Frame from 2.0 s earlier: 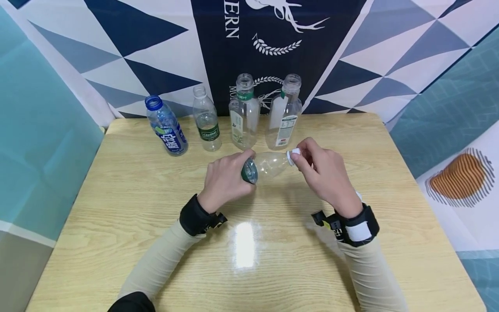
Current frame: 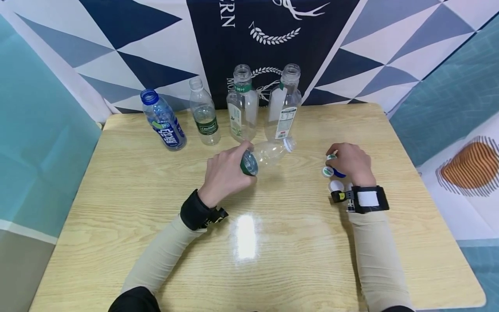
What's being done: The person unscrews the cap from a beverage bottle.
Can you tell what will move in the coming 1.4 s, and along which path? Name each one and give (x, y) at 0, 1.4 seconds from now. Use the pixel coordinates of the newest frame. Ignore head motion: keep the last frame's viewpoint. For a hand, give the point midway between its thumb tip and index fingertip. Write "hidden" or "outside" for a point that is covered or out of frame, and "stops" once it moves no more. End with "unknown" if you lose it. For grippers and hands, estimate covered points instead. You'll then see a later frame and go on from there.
clear plastic bottle with green label: (260, 158) (172, 145)
left hand: (261, 164) (186, 144)
right hand: (335, 158) (307, 150)

